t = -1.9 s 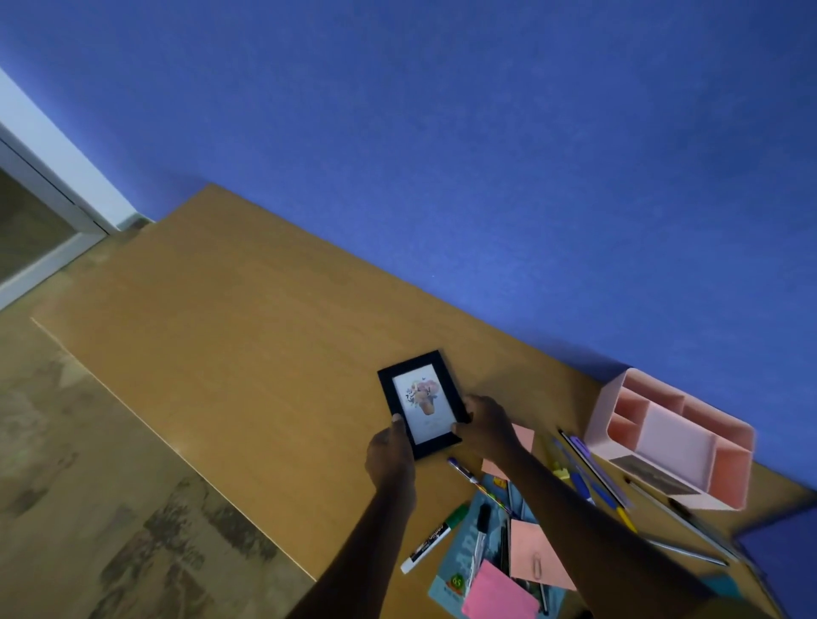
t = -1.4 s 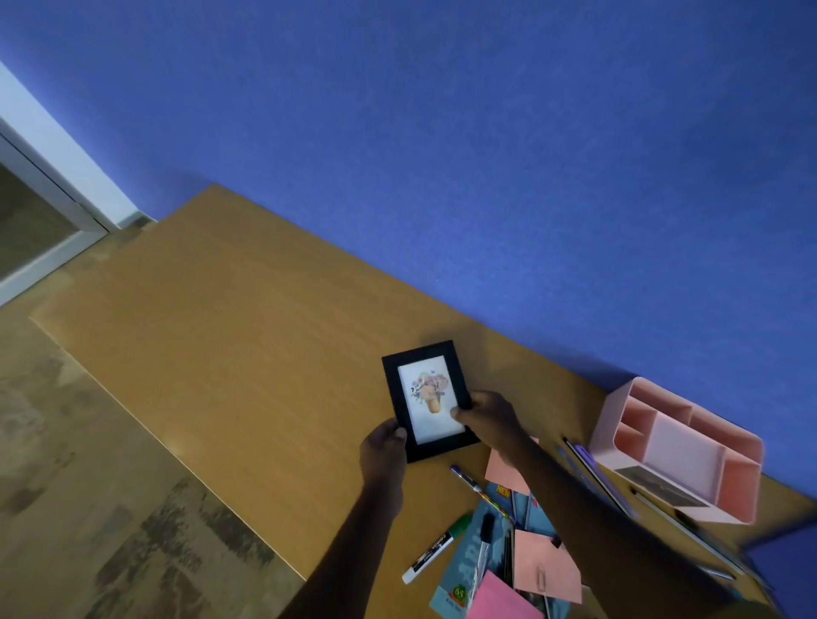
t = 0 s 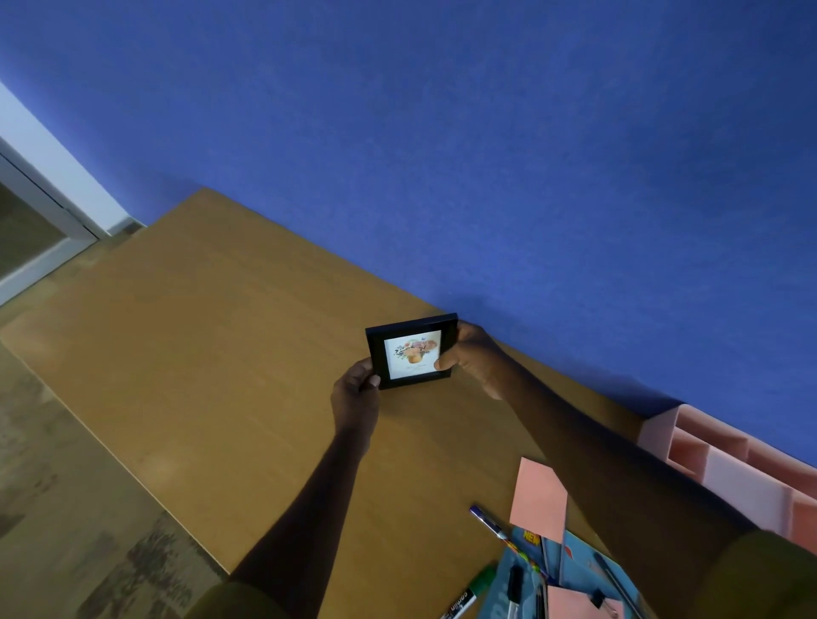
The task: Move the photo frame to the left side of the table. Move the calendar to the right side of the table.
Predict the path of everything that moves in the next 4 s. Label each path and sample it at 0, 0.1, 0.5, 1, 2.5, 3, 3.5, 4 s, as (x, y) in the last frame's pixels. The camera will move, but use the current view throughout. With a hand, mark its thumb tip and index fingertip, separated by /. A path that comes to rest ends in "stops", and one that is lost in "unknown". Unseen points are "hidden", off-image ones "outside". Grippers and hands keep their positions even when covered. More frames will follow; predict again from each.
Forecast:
black photo frame: (412, 354) (412, 353) (408, 348) (404, 344) (389, 337) (389, 337) hidden hidden
left hand: (373, 386)/(380, 363) (373, 385)/(379, 363) (372, 380)/(370, 365) (376, 409)/(372, 381) outside/(768, 615) outside outside outside
right hand: (438, 371)/(428, 337) (437, 371)/(426, 335) (442, 368)/(423, 330) (469, 400)/(458, 347) outside outside outside outside

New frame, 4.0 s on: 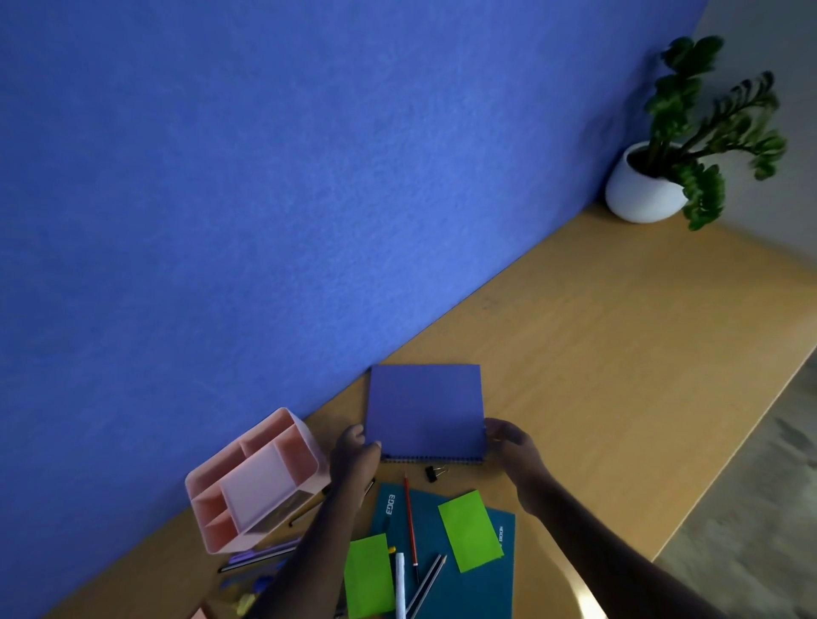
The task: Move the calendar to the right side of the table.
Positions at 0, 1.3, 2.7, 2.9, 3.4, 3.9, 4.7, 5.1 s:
blue spiral desk calendar: (425, 412) (449, 378) (450, 333) (450, 334) (455, 341) (459, 343) (468, 327) (468, 326)
left hand: (377, 445)/(360, 428) (381, 383)/(379, 369) (402, 355)/(395, 323) (407, 364)/(390, 324) (420, 374)/(399, 335) (428, 378)/(415, 349) (436, 367)/(424, 342) (425, 388)/(403, 361)
right hand: (492, 444)/(479, 433) (512, 373)/(517, 368) (501, 342)/(512, 302) (502, 348)/(512, 299) (497, 369)/(519, 332) (497, 384)/(505, 344) (505, 367)/(510, 330) (503, 366)/(509, 333)

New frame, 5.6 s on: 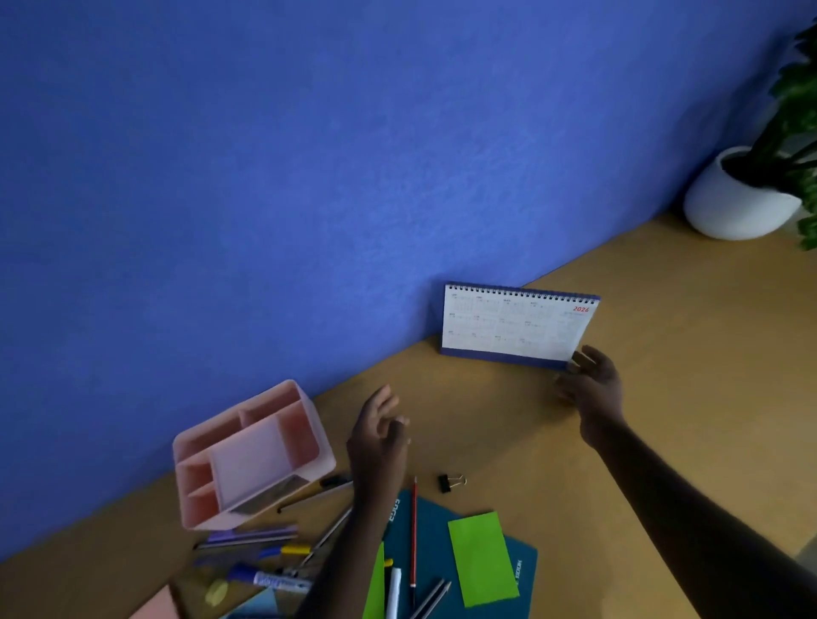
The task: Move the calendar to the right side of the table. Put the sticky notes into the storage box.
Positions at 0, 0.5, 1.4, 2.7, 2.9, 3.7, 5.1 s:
green sticky note pad: (375, 585) (375, 585) (375, 585) (364, 587) (340, 590) (162, 435) (208, 442)
left hand: (398, 418)/(392, 386) (352, 582)/(354, 546) outside outside/(326, 613) outside/(279, 594) (99, 455)/(104, 440) (126, 494)/(140, 482)
right hand: (558, 382)/(579, 353) (495, 527)/(501, 487) outside (366, 560)/(355, 554) (344, 564)/(328, 560) (181, 417)/(166, 418) (213, 467)/(199, 445)

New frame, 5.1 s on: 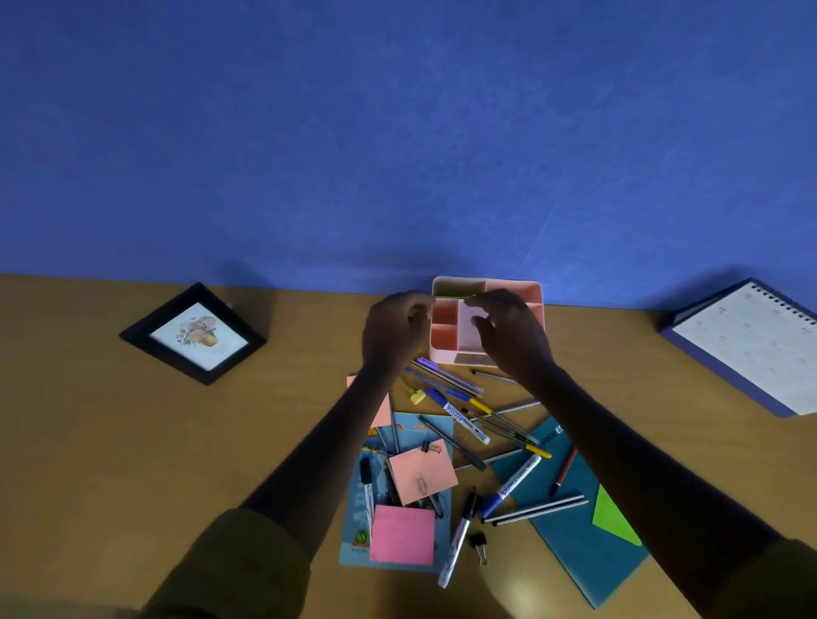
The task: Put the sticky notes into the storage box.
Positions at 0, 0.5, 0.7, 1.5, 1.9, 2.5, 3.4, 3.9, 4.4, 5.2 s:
peach sticky note pad: (423, 471) (423, 471) (423, 473) (432, 480) (456, 452) (470, 329) (460, 291) stops
peach sticky note pad: (380, 410) (380, 410) (380, 410) (380, 410) (380, 410) (380, 410) (380, 410) (380, 410) (380, 410) (366, 399)
left hand: (426, 304)/(430, 300) (392, 472)/(392, 463) (394, 483)/(391, 471) (394, 477)/(397, 466) (434, 442)/(433, 419) (440, 319)/(445, 315) (438, 281)/(438, 284) (433, 283)/(435, 283) (368, 341)/(371, 342) (355, 391)/(353, 400)
right hand: (478, 319)/(475, 298) (448, 473)/(442, 461) (451, 487)/(446, 471) (461, 485)/(460, 475) (478, 443)/(474, 432) (499, 315)/(492, 309) (486, 289)/(479, 286) (486, 297)/(474, 283) (446, 338)/(443, 339) (394, 425)/(382, 397)

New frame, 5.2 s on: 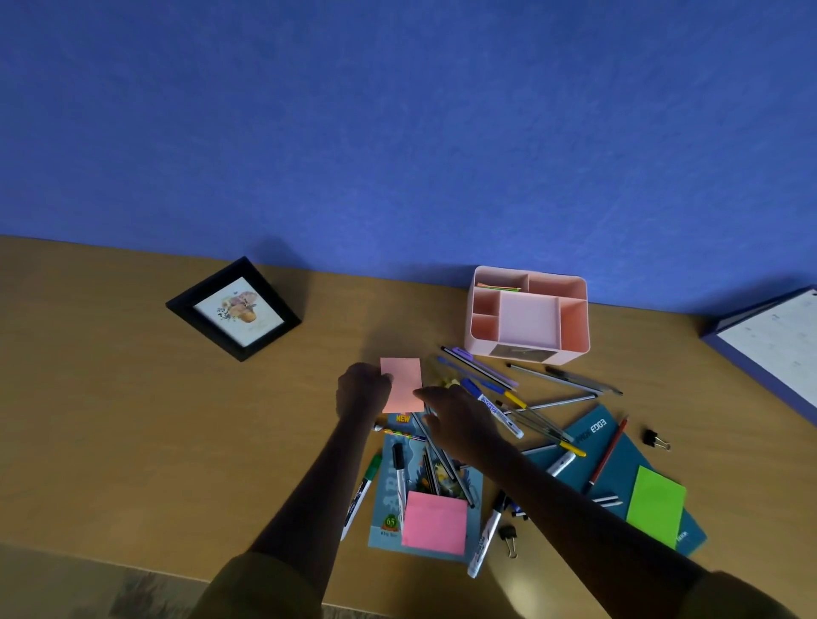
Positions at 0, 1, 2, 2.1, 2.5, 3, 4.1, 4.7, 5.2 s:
peach sticky note pad: (401, 384) (488, 300) (498, 281) stops
bright pink sticky note pad: (435, 522) (435, 522) (435, 522) (435, 522) (435, 522) (435, 522) (428, 535) (446, 491) (503, 400)
left hand: (387, 376)/(384, 385) (464, 285)/(460, 272) (473, 271)/(474, 278) (473, 273)/(475, 279) (470, 274)/(476, 275) (430, 375)/(439, 374) (405, 546)/(406, 536) (436, 495)/(439, 506) (486, 398)/(492, 387)
right hand: (428, 412)/(416, 384) (512, 283)/(502, 275) (527, 285)/(515, 277) (526, 289)/(514, 277) (533, 292)/(519, 274) (496, 401)/(486, 391) (440, 559)/(440, 521) (453, 532)/(449, 511) (524, 388)/(514, 378)

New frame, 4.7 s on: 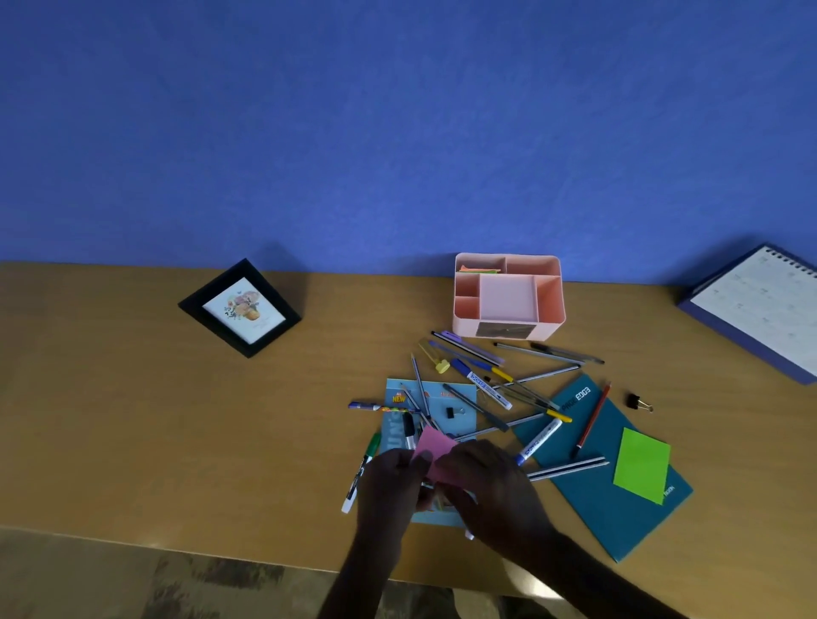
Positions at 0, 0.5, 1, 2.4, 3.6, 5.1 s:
bright pink sticky note pad: (435, 452) (480, 363) (494, 244) (482, 257) (493, 265) (493, 265)
green sticky note pad: (642, 466) (642, 466) (642, 466) (642, 466) (651, 462) (672, 431)
left hand: (426, 455)/(429, 466) (462, 360)/(467, 351) (474, 240)/(476, 235) (461, 250)/(463, 252) (629, 449)/(635, 454) (662, 413)/(660, 400)
right hand: (441, 485)/(438, 468) (496, 350)/(487, 343) (517, 242)/(512, 238) (511, 267)/(501, 252) (652, 482)/(654, 463) (680, 417)/(671, 401)

